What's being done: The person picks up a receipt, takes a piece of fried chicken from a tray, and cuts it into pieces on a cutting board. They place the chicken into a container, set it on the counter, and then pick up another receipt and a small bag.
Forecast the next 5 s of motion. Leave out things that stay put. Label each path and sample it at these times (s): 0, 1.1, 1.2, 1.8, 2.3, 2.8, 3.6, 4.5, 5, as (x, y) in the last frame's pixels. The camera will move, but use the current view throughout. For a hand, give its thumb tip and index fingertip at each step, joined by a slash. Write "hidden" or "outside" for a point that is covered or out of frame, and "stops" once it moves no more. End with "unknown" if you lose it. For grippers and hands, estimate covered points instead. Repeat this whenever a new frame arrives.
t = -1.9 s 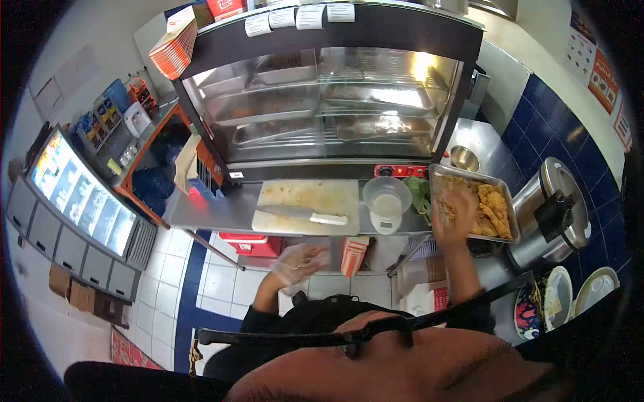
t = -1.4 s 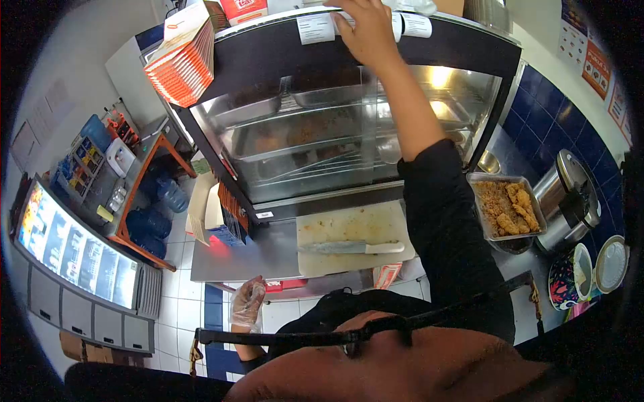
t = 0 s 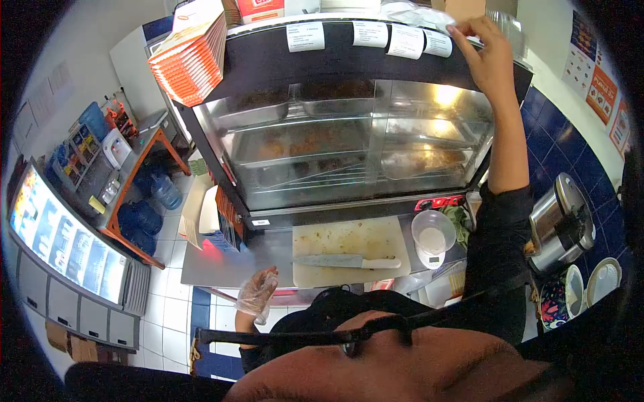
long white receipt: (406, 41) (406, 41) (406, 41) (405, 43) (379, 40) (374, 39) (381, 46) stops
short white receipt: (437, 43) (437, 43) (437, 43) (437, 43) (437, 43) (437, 43) (437, 43) (434, 44) (423, 44)
left hand: (275, 283)/(272, 268) (286, 278)/(283, 266) (287, 278)/(284, 266) (290, 282)/(287, 270) (297, 280)/(295, 268) (296, 285)/(295, 275) (303, 288)/(299, 275) (319, 280)/(313, 266) (324, 281)/(318, 270)
right hand: (452, 25)/(465, 34) (417, 37)/(415, 24) (405, 32)/(397, 20) (412, 20)/(394, 11) (412, 34)/(404, 28) (394, 41)/(394, 26) (392, 39)/(383, 23) (458, 43)/(454, 37) (448, 41)/(441, 34)

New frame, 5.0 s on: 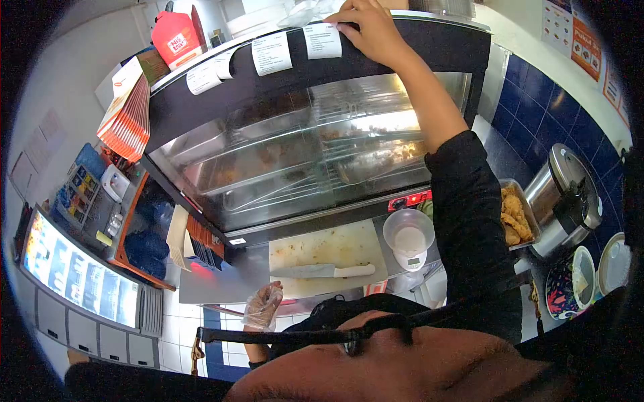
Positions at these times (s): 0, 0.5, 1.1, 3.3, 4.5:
left hand: (281, 296)/(277, 285) (257, 313)/(249, 304) (201, 270)/(185, 259) (242, 374)/(241, 373) (241, 357)/(242, 357)
right hand: (346, 27)/(336, 22) (329, 46)/(324, 31) (187, 252)/(188, 250) (225, 332)/(219, 334) (221, 338)/(210, 343)

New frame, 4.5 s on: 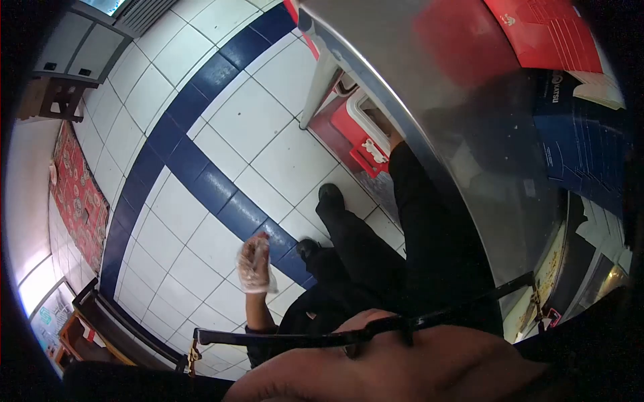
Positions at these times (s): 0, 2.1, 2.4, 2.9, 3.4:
fried chicken fillet: hidden hidden hidden (521, 368) (563, 370)
left hand: (264, 243)/(264, 236) (509, 397)/(516, 391) (524, 396)/(529, 392) (518, 375)/(521, 369) (565, 376)/(564, 371)
right hand: (347, 318)/(314, 350) outside outside outside outside

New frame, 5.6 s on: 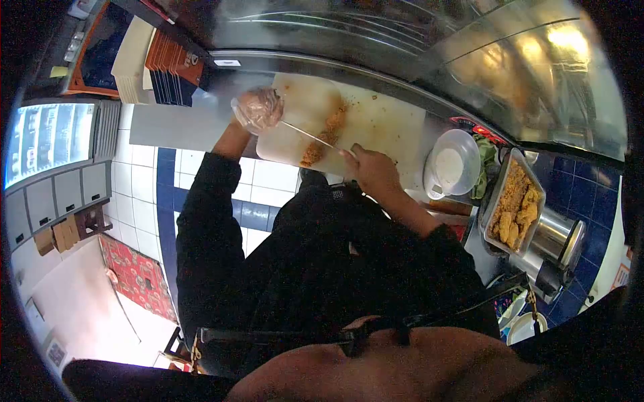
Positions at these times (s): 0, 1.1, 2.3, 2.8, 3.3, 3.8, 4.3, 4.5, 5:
white-handled knife: (327, 145) (349, 152) (337, 103) (373, 127) (352, 168) (323, 179) (344, 193) (368, 196) (421, 210)
fried chicken fillet: (326, 134) (330, 123) (329, 124) (328, 120) (338, 124) (340, 129) (361, 142) (377, 142) (435, 160)
left hand: (269, 106)/(272, 112) (313, 165)/(313, 157) (315, 150)/(312, 136) (322, 155)/(331, 102) (335, 152)/(348, 103) (346, 146)/(338, 114) (363, 157)/(354, 123) (379, 150)/(370, 117) (440, 182)/(434, 142)
right hand: (343, 154)/(355, 154) (356, 155)/(363, 156) (355, 110)/(366, 109) (402, 158)/(401, 160) (368, 179)/(353, 199) (331, 179)/(309, 194) (347, 195)/(323, 205) (367, 196)/(344, 207) (413, 209)/(388, 217)

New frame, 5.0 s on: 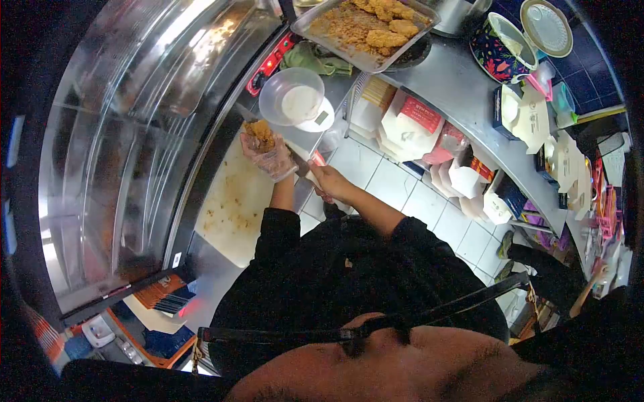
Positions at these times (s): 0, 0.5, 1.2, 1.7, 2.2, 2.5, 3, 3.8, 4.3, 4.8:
white-handled knife: (297, 161) (441, 126) (531, 130) (542, 119) (340, 135) (284, 159) (254, 172) stops
fried chicken fillet: (260, 135) (436, 86) (511, 119) (510, 125) stops
left hand: (282, 132)/(242, 135) (458, 103)/(420, 71) (504, 104)/(498, 101) (437, 88)/(421, 73) (269, 170)/(241, 169) (264, 191)/(251, 182) (376, 100)/(369, 90) (461, 125)/(438, 108) (235, 282)/(215, 280) (219, 312)/(206, 313)
right hand: (309, 162)/(314, 186) (456, 142)/(443, 169) (530, 150)/(517, 153) (539, 141)/(527, 147) (379, 143)/(378, 146) (312, 166)/(312, 158) (366, 163)/(359, 153) (492, 124)/(492, 119) unknown

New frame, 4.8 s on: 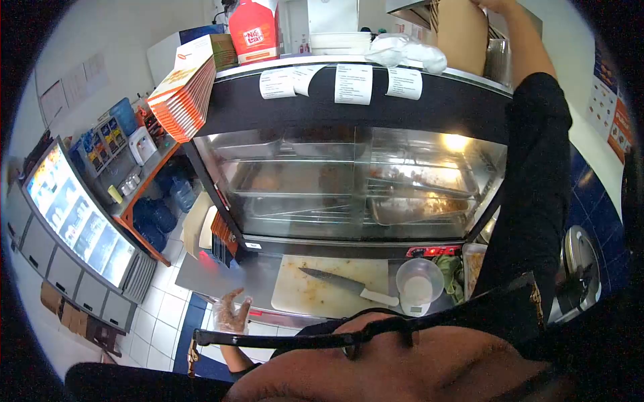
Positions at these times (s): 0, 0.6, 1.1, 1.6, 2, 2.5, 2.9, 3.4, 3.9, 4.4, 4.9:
white-handled knife: (349, 285) (349, 285) (349, 285) (349, 285) (349, 285) (349, 285) (349, 285) (349, 285) (349, 285) (358, 286) (476, 300)
small brown paper carton: (463, 35) (465, 25) (461, 25) outside (526, 162) (418, 286) (426, 298) (505, 355) (503, 362) (500, 368) (500, 368)
left hand: (248, 301)/(240, 290) (310, 253)/(301, 236) (364, 241)/(359, 218) (338, 117)/(299, 97) (349, 109)/(316, 83) (347, 118)/(314, 89) (350, 120)/(316, 90) (372, 208)/(362, 186) (365, 253)/(358, 235) (355, 278)/(348, 265) (466, 272)/(462, 262)
right hand: (471, 2)/outside outside outside (553, 24)/(549, 6) (562, 188)/(563, 171) (430, 288)/(432, 278) (445, 308)/(449, 306) (512, 355)/(519, 350) (506, 349)/(515, 345) (369, 293)/(370, 281) (495, 339)/(497, 329)

